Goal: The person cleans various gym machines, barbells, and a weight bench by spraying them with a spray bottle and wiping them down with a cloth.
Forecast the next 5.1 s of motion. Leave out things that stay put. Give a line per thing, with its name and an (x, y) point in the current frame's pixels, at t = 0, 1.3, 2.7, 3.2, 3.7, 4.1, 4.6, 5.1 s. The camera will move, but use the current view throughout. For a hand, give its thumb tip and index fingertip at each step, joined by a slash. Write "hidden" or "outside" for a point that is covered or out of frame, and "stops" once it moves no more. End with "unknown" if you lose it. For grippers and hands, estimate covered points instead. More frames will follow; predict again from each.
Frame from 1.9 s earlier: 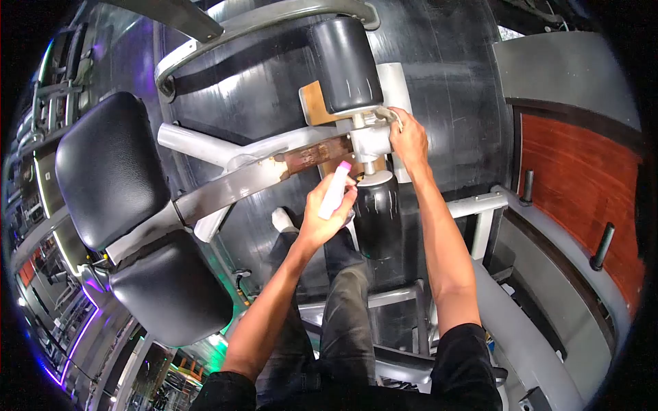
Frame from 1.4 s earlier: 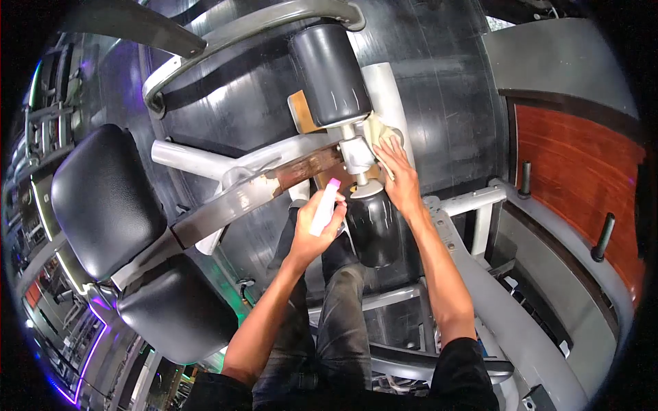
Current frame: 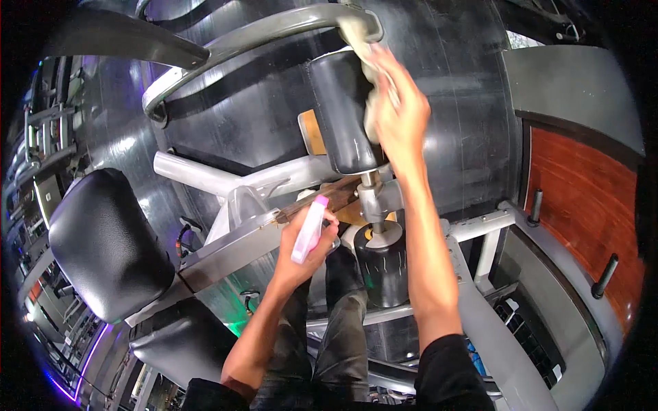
white and pink spray bottle: (311, 230) (281, 239) (294, 251) (284, 264) (278, 264) (266, 287) (264, 333) (241, 359)
beige cleaning cloth: (366, 64) (355, 93) (390, 126) (334, 20) (346, 164) (294, 86) (333, 192) (210, 255)
left hand: (334, 226)/(332, 219) (308, 233)/(304, 224) (322, 249)/(319, 242) (310, 265)/(308, 257) (302, 261)/(298, 255) (289, 284)/(285, 277) (280, 328)/(275, 323) (254, 355)/(249, 350)
right hand: (380, 75)/(368, 56) (379, 139)/(356, 113) (389, 165)/(388, 137) (353, 49)/(340, 26) (364, 198)/(350, 184) (313, 107)/(301, 99) (343, 216)/(329, 201) (238, 274)/(214, 262)

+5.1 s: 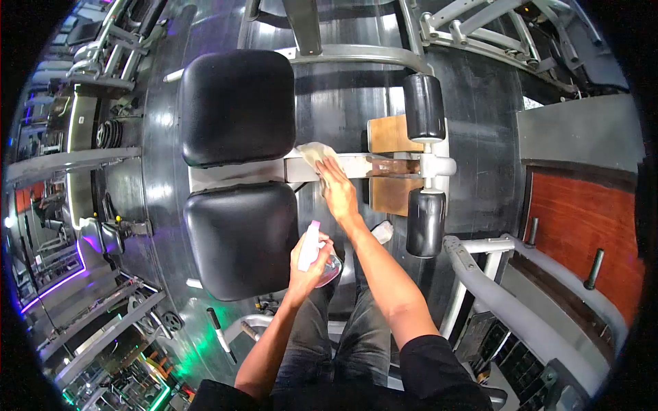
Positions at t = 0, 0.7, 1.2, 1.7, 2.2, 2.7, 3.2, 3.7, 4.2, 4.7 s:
white and pink spray bottle: (311, 250) (320, 287) (357, 345) outside outside outside (526, 401) hidden hidden hidden
beige cleaning cloth: (317, 157) (370, 291) (400, 332) (394, 365) outside outside (552, 399) hidden hidden hidden
left hand: (330, 244)/(327, 238) (341, 289)/(340, 282) (377, 353)/(381, 343) outside outside outside outside/(542, 389) unknown
right hand: (329, 183)/(318, 162) (391, 293)/(372, 284) (417, 335)/(406, 328) (408, 373)/(398, 367) outside outside outside unknown

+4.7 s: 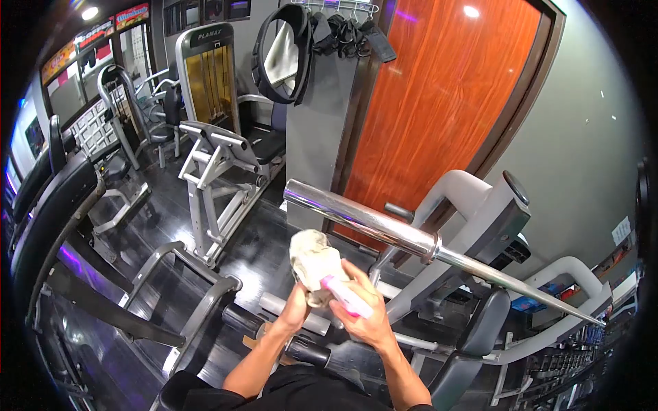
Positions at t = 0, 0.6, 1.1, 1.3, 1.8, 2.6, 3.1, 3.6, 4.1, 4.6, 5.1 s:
white and pink spray bottle: (347, 297) (354, 276) (341, 237) (345, 235) (373, 256) (437, 300) (453, 310) (455, 316) (448, 312) (437, 313) (423, 306)
beige cleaning cloth: (313, 261) (296, 257) (297, 231) (301, 229) (294, 195) (378, 210) (415, 232) (429, 229) (307, 186) (405, 238) (314, 199)
left hand: (300, 272)/(318, 263) (286, 258)/(283, 245) (290, 226)/(302, 214) (296, 224)/(307, 212) (326, 215)/(325, 204) (379, 239)/(384, 210) (432, 238)/(434, 221) (422, 249)/(435, 235) (293, 199)/(298, 176) (413, 258)/(427, 240) (329, 200)/(331, 181)
right hand: (335, 300)/(338, 282) (334, 279)/(336, 259) (328, 235)/(333, 223) (333, 234)/(337, 217) (356, 253)/(363, 241) (421, 290)/(425, 282) (438, 302)/(441, 294) (439, 308)/(444, 297) (432, 307)/(435, 294) (418, 305)/(423, 294) (405, 303)/(410, 289)

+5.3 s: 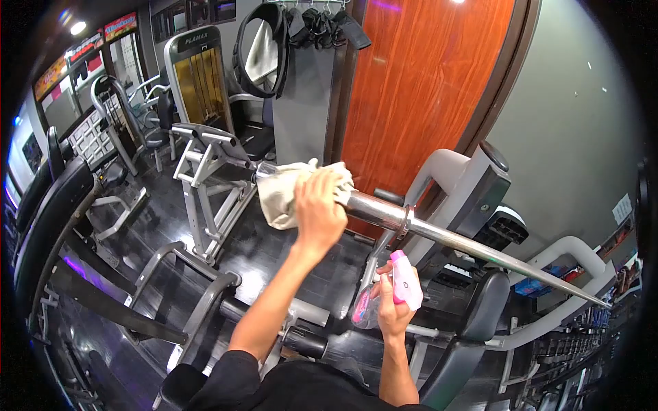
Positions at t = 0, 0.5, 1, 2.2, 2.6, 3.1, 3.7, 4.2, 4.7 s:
white and pink spray bottle: (402, 283) (433, 286) (443, 282) (412, 270) (414, 272) (405, 274) (411, 277) (414, 275) (422, 275)
beige cleaning cloth: (300, 190) (367, 209) (364, 199) (366, 202) (353, 193) (301, 174) (332, 194) (363, 203) (307, 177)
left hand: (332, 199)/(336, 174) (388, 228)/(404, 203) (357, 218)/(372, 204) (373, 229)/(393, 215) (337, 211)/(356, 201) (283, 192)/(294, 168) (350, 217)/(372, 193) (390, 240)/(412, 218) (283, 178)/(288, 149)
right hand: (381, 277)/(388, 262) (416, 277)/(419, 267) (425, 278)/(429, 264) (392, 263)/(397, 250) (396, 266)/(400, 251) (385, 268)/(390, 255) (391, 270)/(396, 257) (394, 267)/(399, 255) (404, 267)/(410, 254)

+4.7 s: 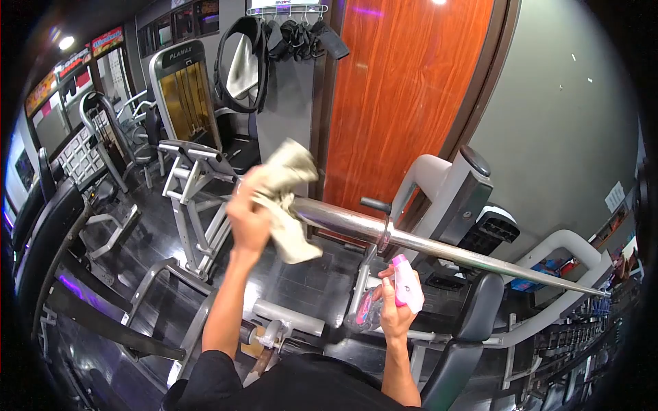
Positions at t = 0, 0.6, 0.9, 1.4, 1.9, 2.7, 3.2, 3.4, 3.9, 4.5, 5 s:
white and pink spray bottle: (404, 287) (392, 286) (405, 292) (368, 296) (328, 322) (299, 328) (300, 338) (281, 330) (252, 297) (264, 308) (258, 299)
beige cleaning cloth: (284, 195) (317, 213) (357, 219) (365, 250) (326, 276) (321, 287) (318, 300) (333, 286) (303, 208) (277, 194) (366, 230)
left hand: (262, 197)/(264, 169) (339, 222)/(351, 204) (367, 247)/(387, 227) (343, 267)/(343, 246) (332, 345)/(317, 303) (321, 335)/(312, 307) (311, 343)/(315, 317) (299, 332)/(300, 306) (274, 303)/(271, 278) (284, 317)/(285, 291) (278, 309)/(279, 284)
right hand: (385, 279)/(390, 266) (372, 281)/(377, 268) (385, 284)/(391, 271) (345, 294)/(354, 275) (300, 335)/(322, 295) (320, 336)/(316, 305) (313, 310)/(310, 292) (352, 282)/(351, 264) (273, 219)/(252, 195) (286, 223)/(263, 204) (386, 263)/(367, 246)

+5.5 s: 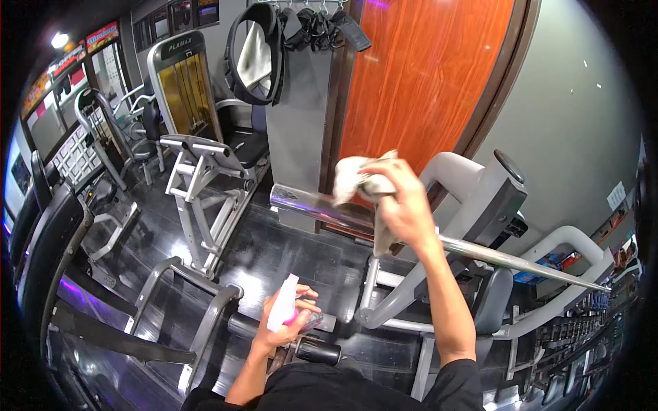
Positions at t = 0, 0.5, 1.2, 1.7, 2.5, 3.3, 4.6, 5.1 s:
white and pink spray bottle: (286, 305) (287, 310) (252, 305) (273, 309) (288, 314) (295, 313) (289, 315) (279, 318)
beige cleaning cloth: (365, 187) (333, 197) (350, 209) (311, 192) (423, 230) (417, 289) (384, 242) (386, 230)
left hand: (307, 312)/(305, 287) (308, 318)/(306, 293) (280, 319)/(280, 293) (299, 319)/(297, 291) (310, 328)/(314, 301) (314, 327)/(319, 301) (310, 327)/(312, 302) (300, 328)/(300, 304)
right hand: (383, 193)/(366, 172) (335, 210)/(338, 186) (337, 222)/(324, 197) (285, 213)/(268, 193) (425, 268)/(416, 247) (439, 258)/(431, 231) (391, 220)/(392, 207) (399, 239)/(391, 221)

